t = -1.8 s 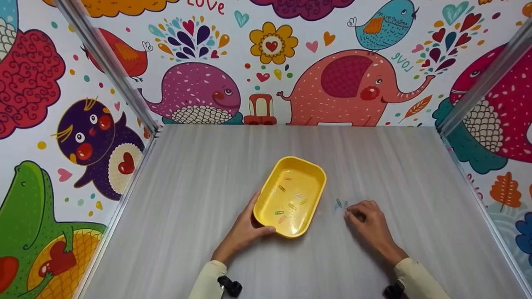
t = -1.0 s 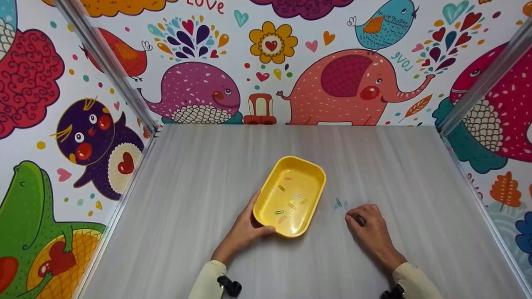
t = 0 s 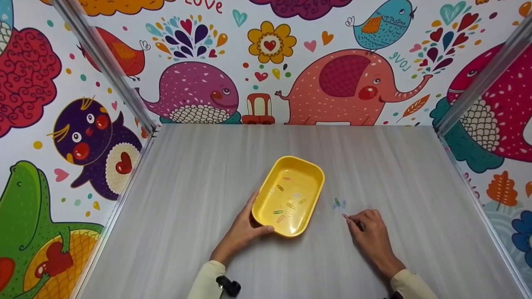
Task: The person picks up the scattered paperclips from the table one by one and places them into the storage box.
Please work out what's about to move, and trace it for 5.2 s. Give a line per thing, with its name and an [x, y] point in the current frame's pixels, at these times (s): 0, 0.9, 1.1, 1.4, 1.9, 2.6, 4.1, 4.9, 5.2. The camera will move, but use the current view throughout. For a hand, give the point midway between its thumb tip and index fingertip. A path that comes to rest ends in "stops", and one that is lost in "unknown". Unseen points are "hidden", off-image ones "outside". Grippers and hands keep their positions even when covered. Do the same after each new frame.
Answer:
pink paperclip: [345, 216] [346, 214] [345, 213] [342, 212] [337, 208] [323, 196] [300, 188] [293, 192] [290, 194]
right hand: [348, 225] [349, 223] [348, 222] [345, 220] [340, 215] [326, 204] [302, 194] [293, 197] [290, 198]

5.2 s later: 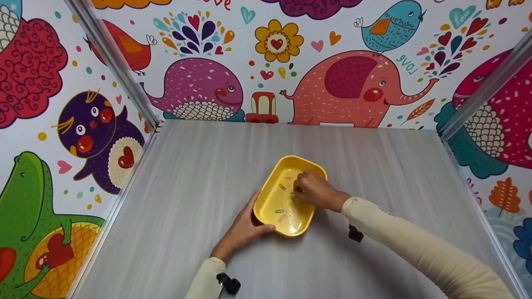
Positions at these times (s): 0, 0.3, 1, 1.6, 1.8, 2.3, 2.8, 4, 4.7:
right hand: [292, 197] [292, 196] [302, 189] [329, 187] [336, 190] [349, 190] [353, 197] [347, 208] [347, 209]

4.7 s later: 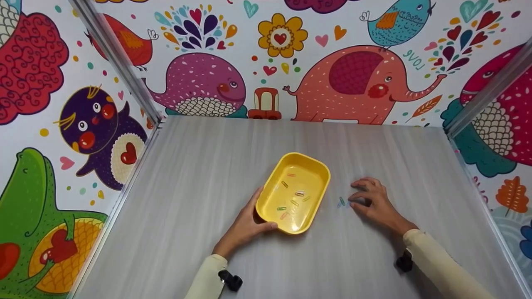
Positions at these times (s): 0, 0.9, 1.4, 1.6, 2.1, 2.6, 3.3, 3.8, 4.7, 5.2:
blue paperclip: [349, 203] [346, 203] [346, 205] [346, 205] [345, 202] [343, 198] [335, 195] [327, 193] [316, 191] [310, 191]
right hand: [350, 207] [350, 209] [350, 211] [352, 212] [349, 209] [345, 204] [337, 201] [330, 200] [318, 197] [313, 197]

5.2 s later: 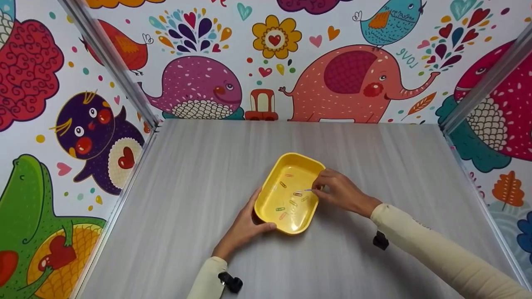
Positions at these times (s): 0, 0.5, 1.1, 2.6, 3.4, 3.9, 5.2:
right hand: [311, 196] [306, 196] [301, 198] [318, 190] [330, 194] [335, 198] [341, 202]

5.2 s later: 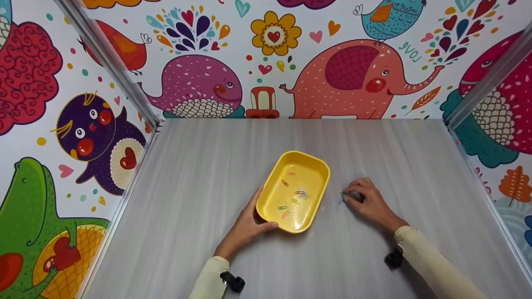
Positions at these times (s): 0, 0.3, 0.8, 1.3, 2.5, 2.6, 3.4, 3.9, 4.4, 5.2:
green paperclip: [343, 195] [343, 195] [341, 194] [340, 194] [341, 195] [340, 195] [340, 186] [335, 181] [331, 180] [319, 176]
right hand: [344, 200] [344, 202] [345, 201] [345, 202] [345, 203] [345, 202] [344, 193] [338, 188] [332, 186] [323, 181]

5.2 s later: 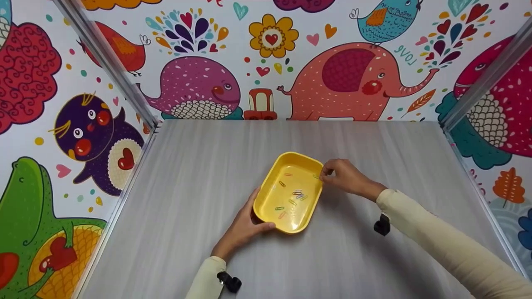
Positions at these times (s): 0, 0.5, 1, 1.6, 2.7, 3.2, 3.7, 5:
green paperclip: [316, 177] [310, 176] [304, 177] [300, 180] [301, 185] stops
right hand: [319, 182] [313, 180] [307, 182] [302, 184] [305, 176] [318, 179] [328, 190] [338, 208]

